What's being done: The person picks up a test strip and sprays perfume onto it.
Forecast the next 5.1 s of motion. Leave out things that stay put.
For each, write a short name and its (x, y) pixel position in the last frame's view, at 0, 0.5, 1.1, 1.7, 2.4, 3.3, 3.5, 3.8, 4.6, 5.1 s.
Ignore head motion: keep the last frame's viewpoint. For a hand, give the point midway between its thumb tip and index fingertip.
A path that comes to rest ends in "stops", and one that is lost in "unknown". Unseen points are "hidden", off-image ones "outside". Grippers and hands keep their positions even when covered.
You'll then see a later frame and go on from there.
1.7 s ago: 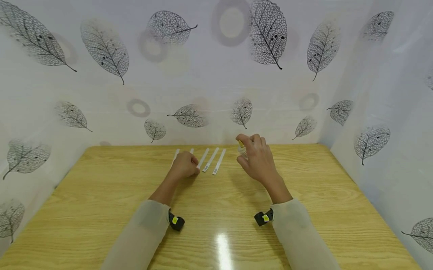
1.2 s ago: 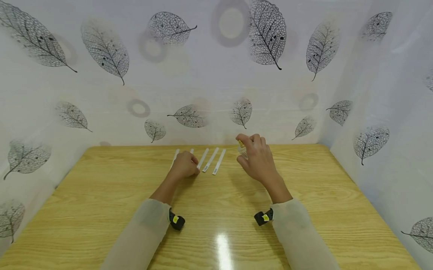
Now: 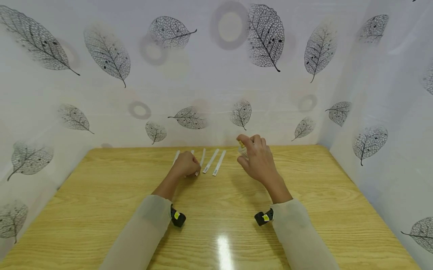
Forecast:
white paper test strip: (202, 160) (200, 158) (202, 156) (204, 157) (211, 157) (217, 157) (219, 158) (221, 159) stops
left hand: (197, 170) (196, 166) (197, 164) (199, 165) (204, 170) (209, 173) (210, 174) (212, 175) (215, 177) (215, 177)

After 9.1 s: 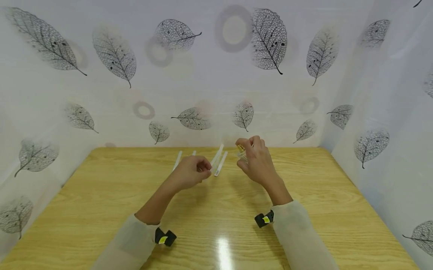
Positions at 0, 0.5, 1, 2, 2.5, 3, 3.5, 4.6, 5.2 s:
white paper test strip: (217, 157) (212, 158) (205, 158) (205, 160) (205, 160) (207, 153) stops
left hand: (211, 172) (206, 169) (201, 167) (199, 167) (198, 168) (199, 167) (202, 167) (210, 169) (210, 168)

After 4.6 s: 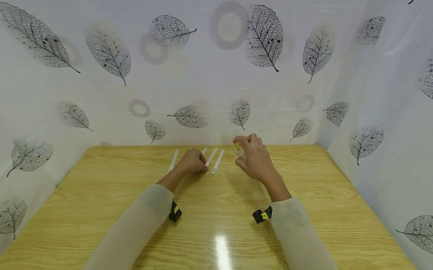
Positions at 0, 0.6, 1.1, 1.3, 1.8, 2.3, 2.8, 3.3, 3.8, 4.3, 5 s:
white paper test strip: (210, 159) (211, 158) (209, 156) (209, 155) (212, 153) (217, 153) (225, 152) stops
left hand: (206, 167) (207, 166) (205, 163) (206, 162) (208, 162) (212, 165) (217, 167) stops

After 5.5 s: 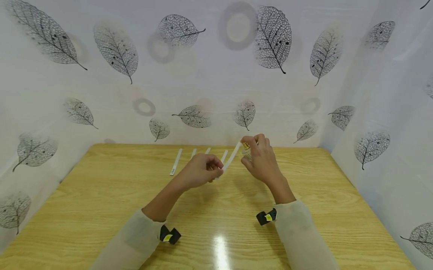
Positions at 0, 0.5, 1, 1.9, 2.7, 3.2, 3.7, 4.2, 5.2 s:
white paper test strip: (232, 155) (232, 155) (233, 156) (233, 157) (233, 157) (232, 157) (229, 156) (223, 154) (216, 158)
left hand: (223, 172) (223, 171) (223, 172) (223, 172) (223, 172) (223, 172) (220, 171) (216, 166) (212, 165)

